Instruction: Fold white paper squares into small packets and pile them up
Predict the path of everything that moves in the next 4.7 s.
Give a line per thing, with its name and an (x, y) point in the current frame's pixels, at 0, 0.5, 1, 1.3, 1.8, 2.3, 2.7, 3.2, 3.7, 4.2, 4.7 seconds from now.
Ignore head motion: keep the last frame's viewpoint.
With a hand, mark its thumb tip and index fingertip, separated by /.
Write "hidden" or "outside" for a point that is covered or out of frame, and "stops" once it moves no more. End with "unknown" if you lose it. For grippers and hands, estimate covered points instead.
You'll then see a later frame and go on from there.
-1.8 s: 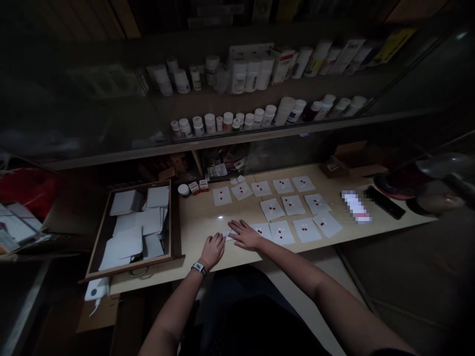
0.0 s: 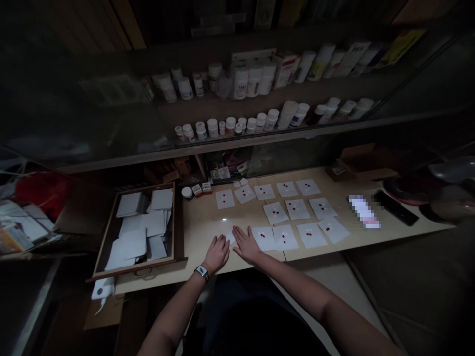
left hand: (228, 251)/(230, 242) (231, 249)/(232, 241) (231, 249)/(234, 242) (230, 241)/(232, 244) (227, 238)/(230, 241) (226, 238)/(229, 236) (226, 239)/(228, 234) (230, 245)/(229, 240) (232, 247)/(228, 243) (232, 247)/(229, 241) (230, 254)/(232, 241)
right hand: (232, 249)/(230, 233) (238, 238)/(233, 232) (231, 228)/(228, 227) (232, 229)/(228, 228) (230, 234)/(227, 232) (231, 237)/(231, 236) (228, 235)/(229, 234) (229, 237)/(230, 238) (230, 242)/(231, 243) (231, 243)/(232, 244) (237, 248)/(230, 242)

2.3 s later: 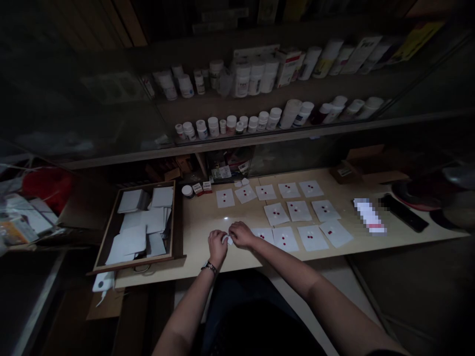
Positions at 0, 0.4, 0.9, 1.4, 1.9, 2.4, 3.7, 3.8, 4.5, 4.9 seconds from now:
left hand: (225, 237)/(228, 235) (225, 238)/(227, 233) (229, 244)/(228, 239) (230, 246)/(227, 242) (230, 246)/(228, 240) (229, 253)/(231, 240) (233, 257)/(232, 241) stops
right hand: (230, 236)/(230, 235) (228, 234)/(228, 233) (228, 236)/(230, 237) (229, 241)/(230, 242) (230, 242)/(231, 243) (236, 248)/(229, 241) (235, 245)/(229, 239) (235, 245)/(229, 238) (231, 252)/(233, 234) (234, 247)/(233, 234)

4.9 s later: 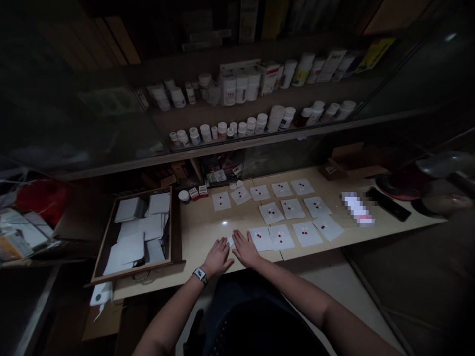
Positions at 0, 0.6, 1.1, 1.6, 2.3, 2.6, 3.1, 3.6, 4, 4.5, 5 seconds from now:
left hand: (233, 259)/(230, 245) (227, 244)/(228, 247) (232, 249)/(233, 241) (234, 253)/(232, 240) (232, 256)/(232, 242) (233, 257)/(232, 243) (233, 259)/(232, 246) stops
right hand: (232, 248)/(231, 236) (232, 235)/(231, 236) (231, 234)/(229, 233) (232, 235)/(231, 235) (230, 240)/(231, 241) (231, 243)/(231, 244) (230, 245)/(231, 245) (232, 249)/(228, 243) (233, 239)/(232, 240) (232, 245)/(232, 245) (233, 251)/(229, 246)

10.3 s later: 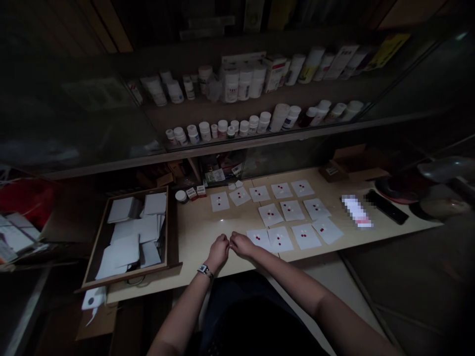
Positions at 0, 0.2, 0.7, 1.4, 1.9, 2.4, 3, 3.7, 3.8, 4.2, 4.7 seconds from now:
white paper packet: (229, 242) (229, 242) (229, 240) (228, 238) (227, 236) (229, 244) (231, 236) (233, 228) (242, 216) (248, 183) (247, 184)
left hand: (229, 245)/(231, 248) (228, 245)/(231, 248) (227, 246)/(230, 247) (223, 240)/(226, 242) (221, 234)/(223, 232) (227, 254)/(230, 238) (228, 262)/(230, 242) (224, 233)/(230, 226) (230, 226)/(235, 219) (243, 224)/(246, 219) (227, 219)/(226, 211)
right hand: (230, 246)/(232, 246) (232, 245)/(231, 246) (232, 245)/(232, 246) (233, 240)/(230, 241) (233, 239)/(230, 240) (231, 253)/(228, 239) (231, 253)/(228, 238) (236, 232)/(236, 229) (244, 220)/(244, 217) (251, 187)/(249, 185) (238, 203)/(235, 201)

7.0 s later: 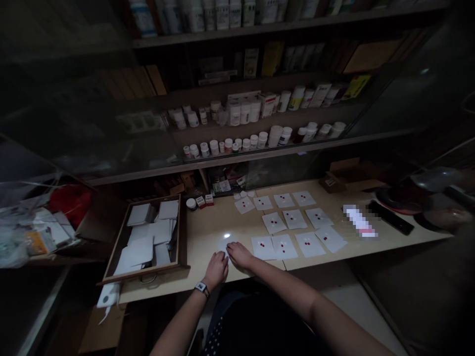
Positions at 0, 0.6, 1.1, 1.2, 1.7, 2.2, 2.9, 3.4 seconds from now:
left hand: (227, 264)/(229, 262) (227, 264)/(230, 259) (226, 260)/(228, 261) (226, 259)/(227, 261) (225, 250)/(228, 248) (223, 246)/(226, 243) (234, 262)/(233, 247) (232, 260)/(232, 245)
right hand: (229, 256)/(227, 254) (238, 259)/(232, 255) (238, 258)/(232, 256) (238, 259)/(234, 256) (235, 250)/(234, 252) (236, 244)/(234, 247) (235, 243)/(233, 244) (236, 244)/(233, 241)

